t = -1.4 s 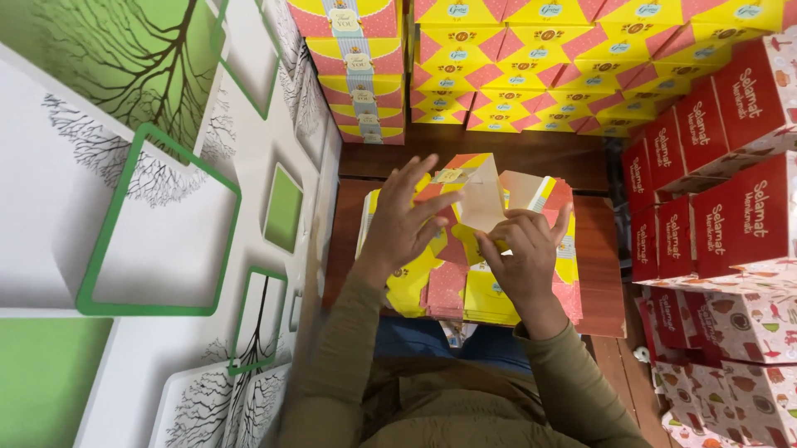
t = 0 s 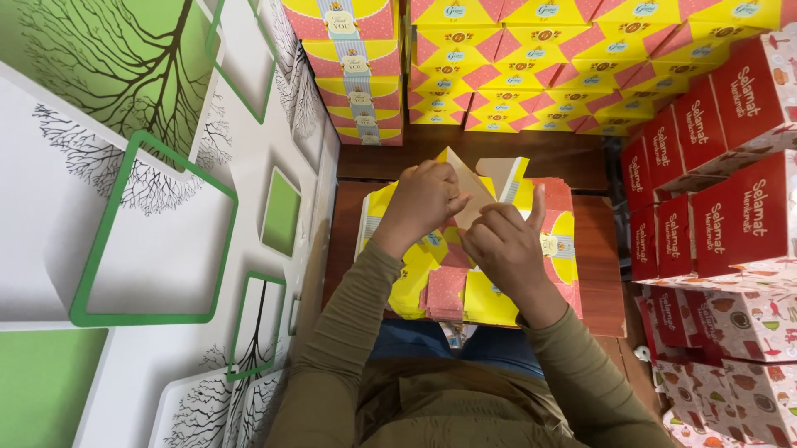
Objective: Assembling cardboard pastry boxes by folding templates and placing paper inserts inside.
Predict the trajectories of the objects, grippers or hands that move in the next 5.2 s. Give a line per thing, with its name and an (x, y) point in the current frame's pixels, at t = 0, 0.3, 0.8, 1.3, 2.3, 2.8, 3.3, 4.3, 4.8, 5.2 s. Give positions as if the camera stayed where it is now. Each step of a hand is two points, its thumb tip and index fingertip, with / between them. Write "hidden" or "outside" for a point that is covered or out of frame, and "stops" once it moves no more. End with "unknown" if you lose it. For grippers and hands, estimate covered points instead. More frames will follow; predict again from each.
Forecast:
yellow and pink cardboard pastry box: (473, 199) (473, 198) (472, 193) (481, 219) (473, 232) stops
left hand: (469, 195)/(451, 204) (470, 197)/(452, 209) (478, 196)/(454, 208) (454, 207)/(437, 227) (434, 240)/(414, 203) (441, 255)/(424, 214) (454, 247)/(457, 217) (467, 246)/(465, 228) stops
right hand: (464, 221)/(475, 233) (465, 222)/(475, 236) (454, 235)/(461, 224) (523, 223)/(544, 191) (493, 256)/(532, 218) (492, 254)/(529, 205) (494, 261)/(504, 222) (470, 276)/(475, 229) (471, 276)/(473, 239) (488, 254)/(490, 236)

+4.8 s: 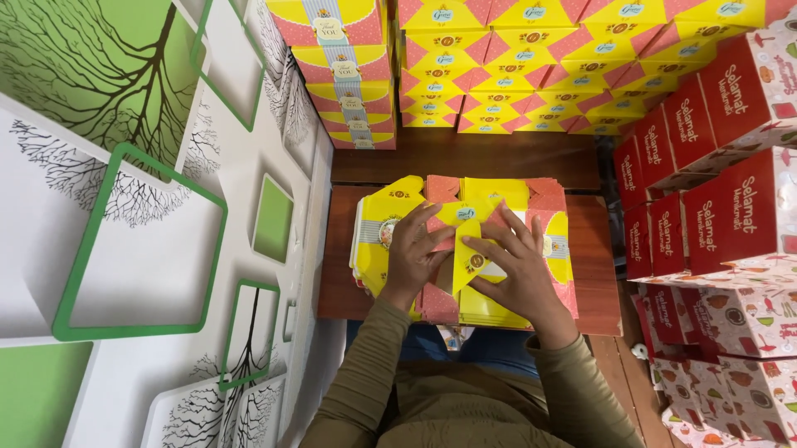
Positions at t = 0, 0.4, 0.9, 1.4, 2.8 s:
right hand: (464, 277)/(464, 239) (480, 254)/(480, 236) (469, 250)/(473, 242) (477, 239)/(472, 238) (476, 238)/(473, 234)

